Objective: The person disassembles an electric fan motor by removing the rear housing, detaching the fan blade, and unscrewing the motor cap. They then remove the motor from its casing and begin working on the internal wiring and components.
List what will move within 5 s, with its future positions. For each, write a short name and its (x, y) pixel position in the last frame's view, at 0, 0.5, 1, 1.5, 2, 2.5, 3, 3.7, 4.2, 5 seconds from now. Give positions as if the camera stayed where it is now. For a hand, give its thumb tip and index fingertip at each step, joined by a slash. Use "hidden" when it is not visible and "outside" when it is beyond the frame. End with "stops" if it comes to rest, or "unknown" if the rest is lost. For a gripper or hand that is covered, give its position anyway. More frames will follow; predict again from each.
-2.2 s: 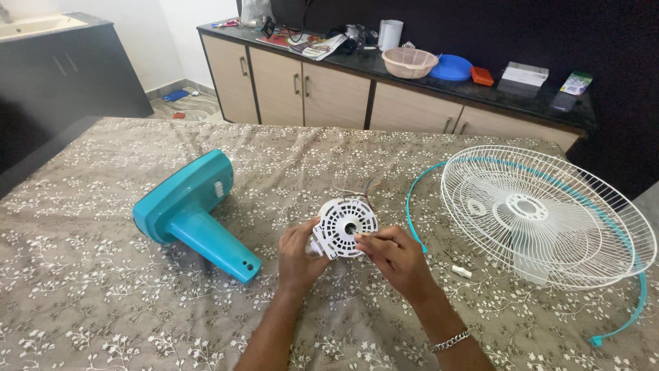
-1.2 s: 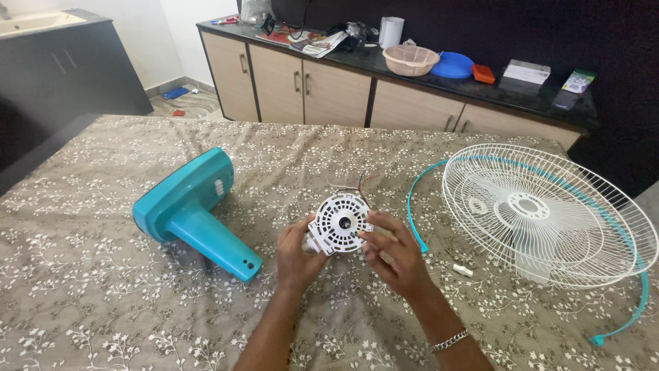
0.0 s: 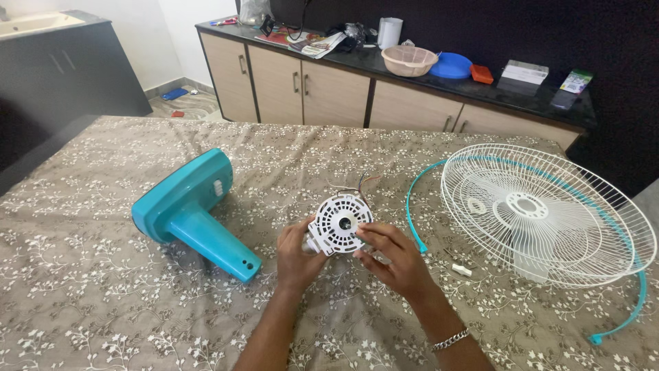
right hand: (356, 254)/(357, 235) (364, 252)/(355, 240) (365, 248)/(356, 236) (365, 245)/(359, 230) (362, 244)/(354, 229) (367, 247)/(361, 232) (365, 248)/(363, 237) (364, 248)/(363, 226) (368, 250)/(364, 239) (360, 255)/(361, 238)

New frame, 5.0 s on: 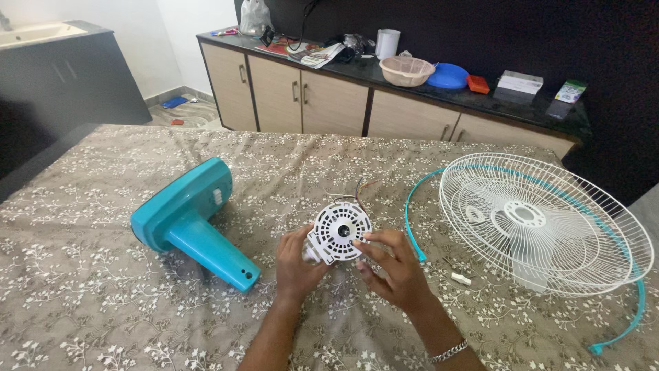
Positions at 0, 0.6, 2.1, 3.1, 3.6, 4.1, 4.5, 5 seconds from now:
white fan motor housing: (341, 232) (341, 232) (347, 235) (346, 235) (347, 236) (354, 245) stops
green-handled screwdriver: (364, 245) (362, 247) (366, 246) (432, 255) (434, 224) (404, 228) (389, 237) (385, 241)
left hand: (338, 260)/(312, 226) (337, 259)/(313, 226) (336, 261)/(318, 230) (337, 261)/(315, 229) (338, 261)/(319, 229) (345, 272)/(330, 235) stops
right hand: (360, 264)/(361, 247) (362, 258)/(357, 242) (360, 253)/(367, 243) (429, 266)/(432, 267) (424, 226)/(425, 242) (398, 229)/(397, 225) (379, 238)/(387, 232) (375, 242)/(382, 237)

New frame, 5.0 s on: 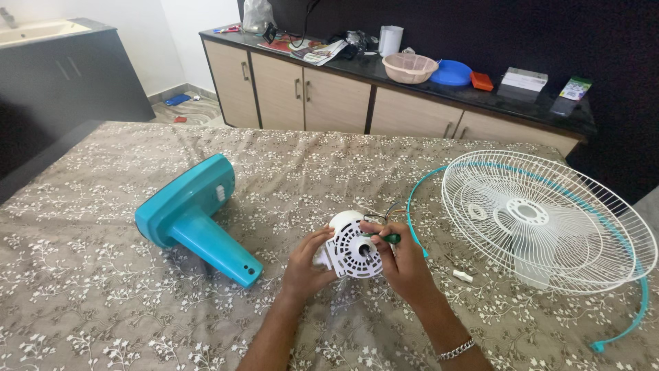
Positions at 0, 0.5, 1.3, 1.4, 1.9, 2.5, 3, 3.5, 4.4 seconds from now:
green-handled screwdriver: (386, 238) (379, 242) (411, 231) (416, 229) (394, 228) (393, 238) (385, 236) (382, 239) (377, 242)
left hand: (346, 270)/(332, 235) (345, 269)/(334, 234) (346, 266)/(332, 231) (346, 263)/(336, 233) (359, 276)/(333, 228) (357, 275)/(325, 223) (363, 279)/(333, 226) stops
right hand: (376, 238)/(383, 233) (366, 244)/(373, 234) (402, 229)/(392, 231) (403, 221)/(400, 229) (368, 234)/(384, 231) (385, 242)/(388, 234) (375, 237)/(378, 233) (371, 242)/(376, 233) (365, 247)/(371, 237)

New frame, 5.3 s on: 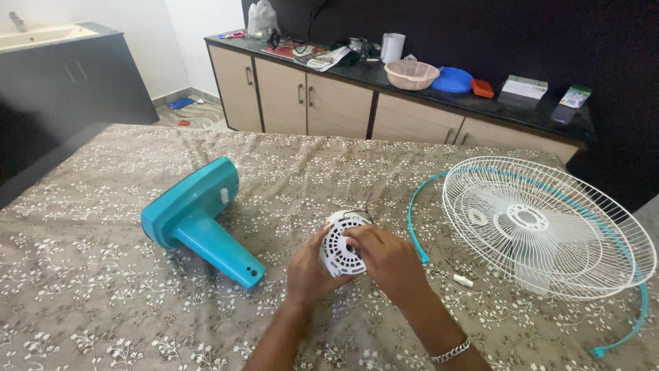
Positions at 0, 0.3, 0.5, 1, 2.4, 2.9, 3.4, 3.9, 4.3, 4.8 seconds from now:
white fan motor housing: (346, 244) (344, 240) (353, 242) (360, 246) (355, 247) stops
green-handled screwdriver: (355, 240) (353, 240) (367, 243) (382, 249) (369, 242) hidden hidden hidden (370, 243) (366, 241)
left hand: (356, 276)/(327, 225) (352, 271)/(320, 223) (357, 276)/(328, 225) (369, 284)/(346, 231) (370, 280)/(339, 229) (370, 280)/(338, 228) (364, 274)/(334, 226) (366, 282)/(339, 228) (366, 277)/(338, 227) (361, 279)/(334, 226)
right hand: (351, 246)/(350, 233) (358, 251)/(350, 233) (369, 250)/(371, 242) (385, 251)/(395, 260) (366, 254)/(379, 246) (362, 252)/(374, 248) (361, 237)/(381, 243) (366, 245)/(381, 236) (370, 252)/(388, 257) (360, 245)/(384, 250)

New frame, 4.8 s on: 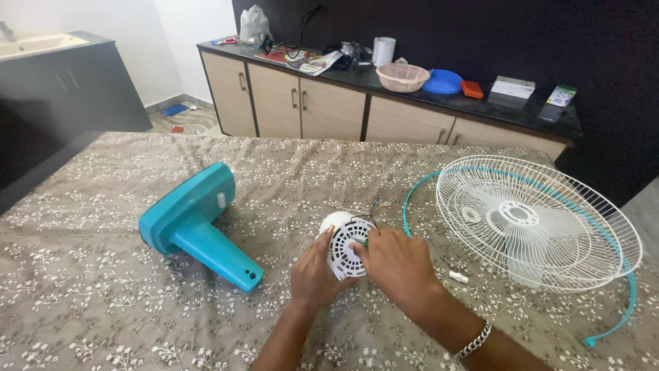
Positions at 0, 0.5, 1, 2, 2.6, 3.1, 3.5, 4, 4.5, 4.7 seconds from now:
green-handled screwdriver: (361, 242) hidden hidden (383, 237) (391, 238) (387, 240) (382, 243) (385, 241) (369, 238) (369, 236)
right hand: (356, 246)/(379, 250) (361, 249)/(367, 241) (369, 253)/(371, 249) (375, 243)/(375, 229) (377, 240)/(374, 237) (368, 238)/(379, 239) (364, 241)/(376, 240) (367, 239)/(379, 240) (357, 245)/(366, 229) (363, 241)/(363, 220)

